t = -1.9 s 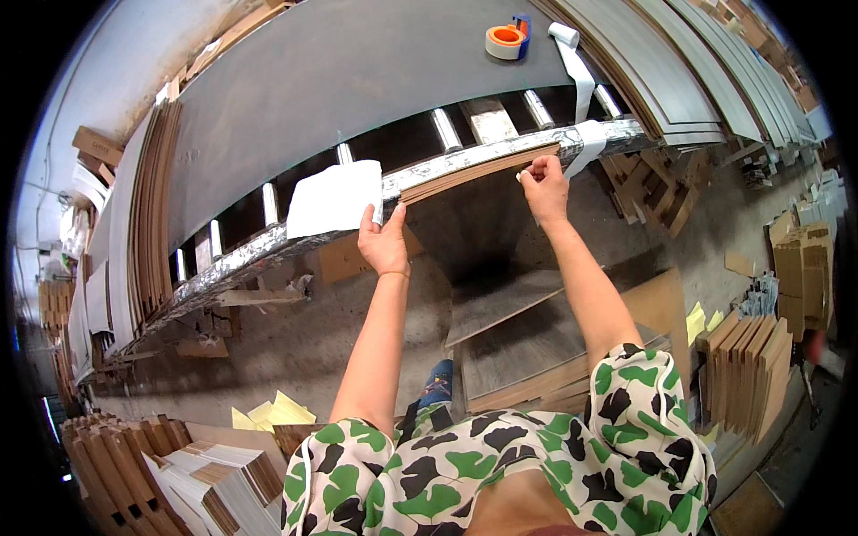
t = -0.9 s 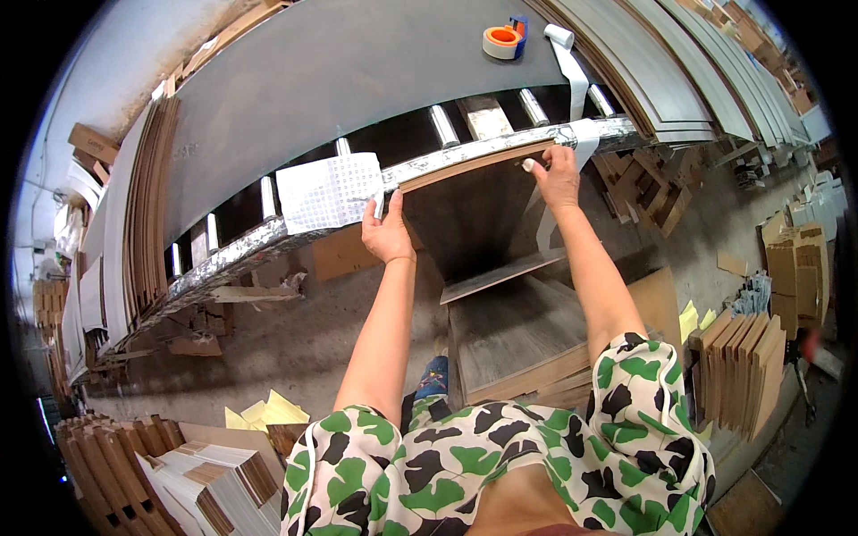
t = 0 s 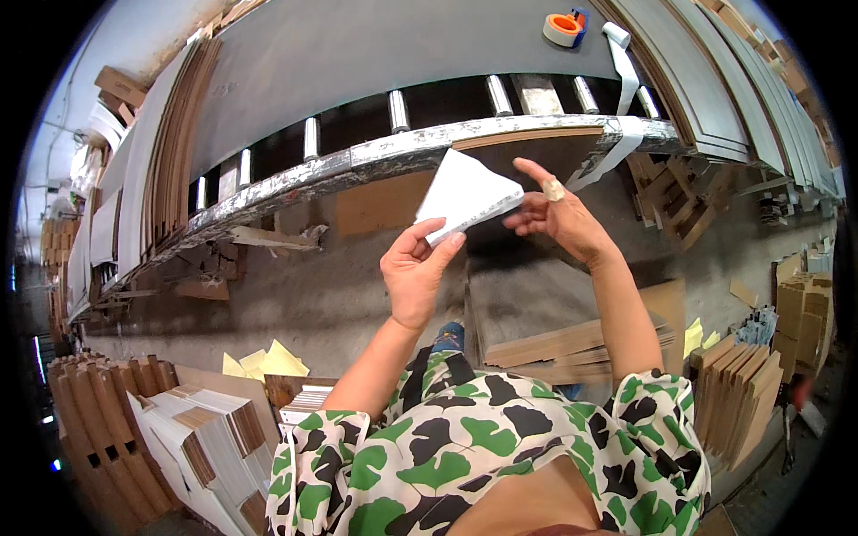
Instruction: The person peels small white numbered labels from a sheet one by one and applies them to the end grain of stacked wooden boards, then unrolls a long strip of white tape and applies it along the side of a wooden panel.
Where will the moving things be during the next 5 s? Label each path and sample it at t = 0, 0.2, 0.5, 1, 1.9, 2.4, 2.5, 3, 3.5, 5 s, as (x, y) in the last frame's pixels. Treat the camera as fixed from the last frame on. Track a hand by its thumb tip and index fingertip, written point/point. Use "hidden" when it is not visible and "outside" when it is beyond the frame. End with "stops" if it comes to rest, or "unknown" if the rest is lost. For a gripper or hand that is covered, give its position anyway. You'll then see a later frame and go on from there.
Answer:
white printed paper sheet: (466, 194) (453, 209) (454, 244) (463, 267) (382, 148) (387, 147) (383, 146) (383, 149) (428, 188) (452, 241)
dark wood-grain board: (526, 167) (526, 167) (526, 167) (526, 167) (527, 181) (522, 210) (534, 241) hidden hidden hidden
left hand: (456, 239)/(444, 221) (457, 249)/(451, 228) (466, 258)/(467, 238) (471, 263)/(477, 249) (448, 147)/(408, 141) (464, 175)/(421, 143) (458, 158)/(411, 141) (455, 163)/(419, 143) (448, 214)/(431, 193) (480, 242)/(491, 253)
right hand: (546, 178)/(516, 180) (519, 189)/(492, 211) (497, 238)/(488, 222) (490, 267)/(486, 259) (573, 150)/(581, 156) (577, 143)/(584, 135) (565, 143)/(575, 136) (596, 147)/(605, 153) (538, 221)/(534, 218) (500, 254)/(496, 246)

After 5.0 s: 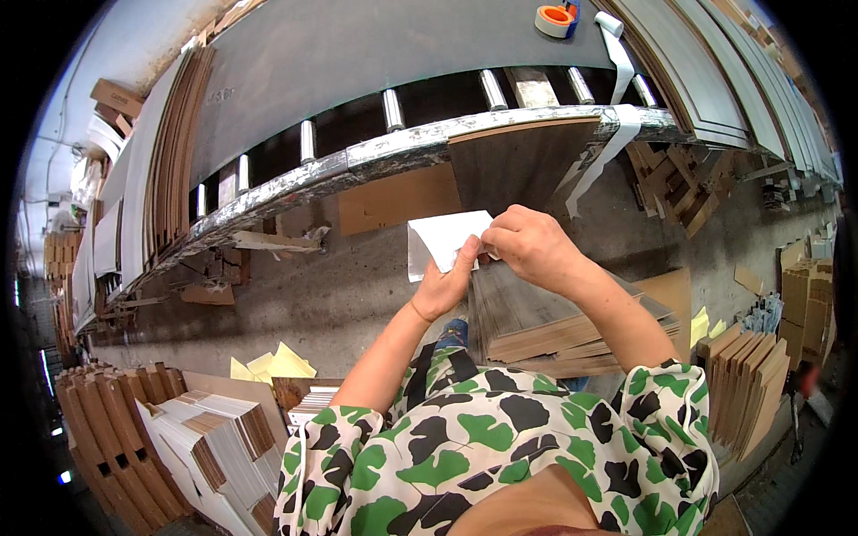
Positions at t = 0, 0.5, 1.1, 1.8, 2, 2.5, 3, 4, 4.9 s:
white printed paper sheet: (448, 239) (454, 238) (438, 144) (438, 152) (441, 155) (431, 148) (445, 156) (459, 196) (438, 221)
left hand: (476, 238)/(488, 249) (462, 215)/(484, 241) (476, 167)/(465, 151) (481, 171)/(465, 152) (484, 177)/(470, 157) (476, 163)/(466, 154) (484, 171)/(470, 152) (478, 201)/(493, 201) (445, 201)/(469, 205)
right hand: (497, 249)/(492, 241) (495, 251)/(496, 241) (556, 142)/(556, 142) (576, 141)/(578, 140) (573, 136)/(575, 130) (569, 134)/(576, 129) (580, 136)/(583, 129) (528, 179)/(508, 182) (567, 138)/(571, 137)

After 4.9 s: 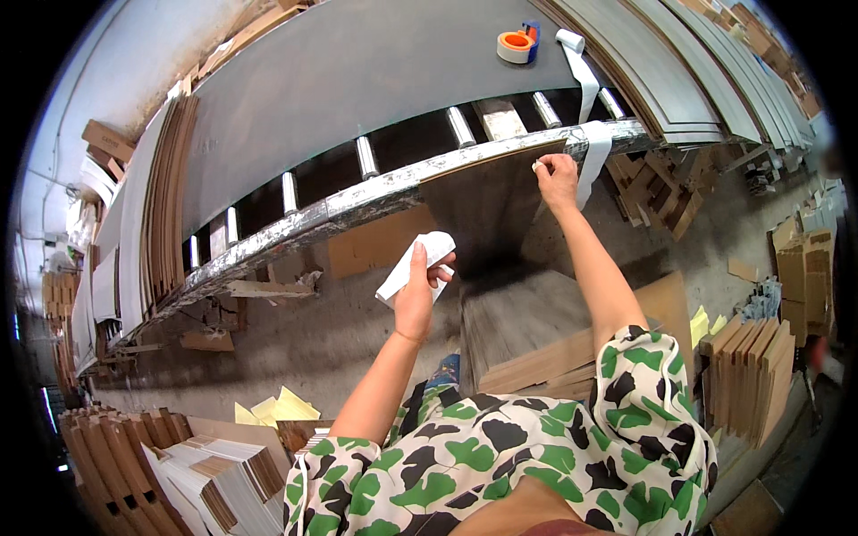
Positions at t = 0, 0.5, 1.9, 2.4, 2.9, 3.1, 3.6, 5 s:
white printed paper sheet: (414, 265) (430, 258) (431, 203) (427, 190) (422, 183) (419, 173) (409, 168) (352, 319)
stack of wooden boards: (536, 346) (536, 346) (536, 346) (536, 346) (536, 346) (536, 346) (536, 346) (534, 286)
dark wood-grain board: (485, 208) (476, 206) (502, 206) (499, 206) (497, 207) (495, 210) (513, 260) hidden
left hand: (418, 245)/(443, 246) (446, 246)/(464, 249) (462, 209)/(448, 189) (463, 194)/(450, 174) (464, 177)/(451, 165) (465, 165)/(452, 159) (457, 171)/(440, 173) (355, 311)/(361, 295)
right hand: (537, 165)/(540, 164) (515, 187)/(515, 182) (541, 178)/(543, 173) (531, 175)/(530, 164) (530, 177)/(528, 166) (529, 173)/(527, 163) (551, 213)/(553, 211) (538, 298)/(536, 282)

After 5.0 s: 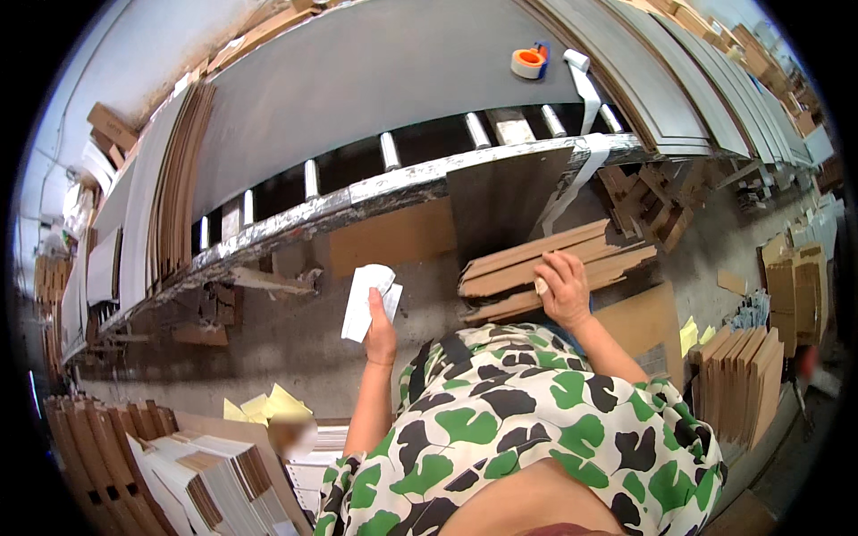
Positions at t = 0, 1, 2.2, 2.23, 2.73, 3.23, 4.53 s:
white printed paper sheet: (369, 300) (360, 275) (377, 329) (377, 328) (315, 273) (315, 182) (269, 138)
stack of wooden boards: (543, 271) (501, 200) (519, 192) (519, 192) (513, 198) stops
left hand: (373, 291)/(378, 279) (389, 289)/(392, 281) (396, 326)/(395, 320) (396, 325)/(396, 320) (355, 287)/(353, 272) (343, 200)/(344, 188) (254, 160)/(259, 169)
right hand: (545, 285)/(543, 270) (521, 219)/(516, 194) unknown

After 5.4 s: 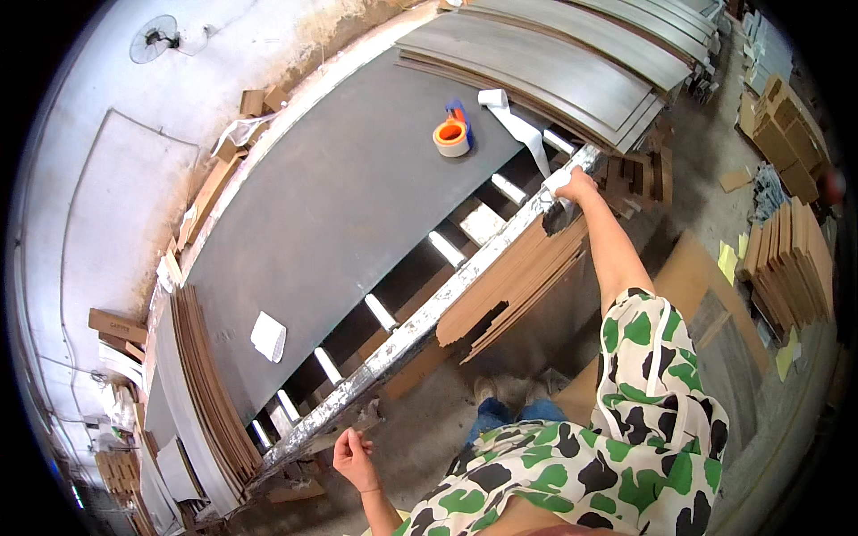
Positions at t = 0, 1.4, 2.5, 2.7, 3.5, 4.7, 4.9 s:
white label roll with long strip: (531, 139) (442, 281) (610, 259) (609, 248) (557, 200) (546, 187) (551, 248)
left hand: (351, 428)/(356, 426) (389, 251)/(431, 238) (558, 376)/(554, 337) (569, 381)/(571, 347) (525, 350)/(527, 345) (536, 277)/(542, 284) (554, 278)/(558, 281)
right hand: (561, 193)/(579, 170) (570, 416)/(568, 398) (588, 402)/(587, 391) (586, 375)/(591, 344) (591, 259)/(610, 228) (586, 254)/(580, 237) (555, 340)/(545, 312)

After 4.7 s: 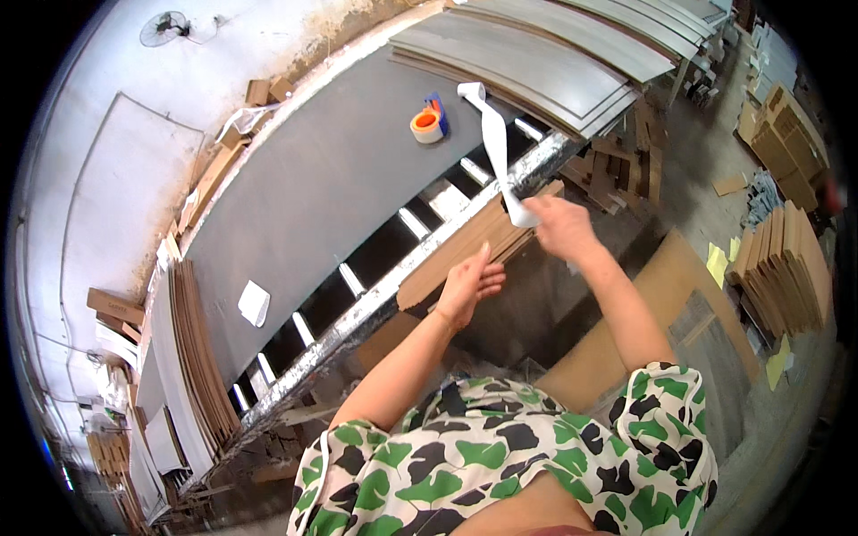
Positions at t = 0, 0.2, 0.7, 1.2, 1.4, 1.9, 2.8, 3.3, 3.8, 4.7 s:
white label roll with long strip: (501, 167) (503, 222) (489, 239) (480, 248) (457, 246) (478, 244) (507, 179) (537, 164) (387, 250) (375, 290)
left hand: (484, 246)/(495, 256) (505, 249)/(510, 254) (483, 255)/(498, 250) (458, 249)/(470, 231) (451, 240)/(465, 219) (472, 282)/(484, 275) (475, 119)/(469, 97) (487, 117)/(479, 108) (321, 202)/(327, 216) (367, 258)/(353, 254)
right hand: (540, 230)/(533, 213) (504, 308)/(494, 281) (547, 393)/(545, 386) (557, 367)/(556, 363) (551, 317)/(554, 303) (486, 321)/(492, 310) (572, 333)/(573, 326) (568, 336)/(563, 325) (598, 357)/(589, 343) (456, 392)/(443, 383)

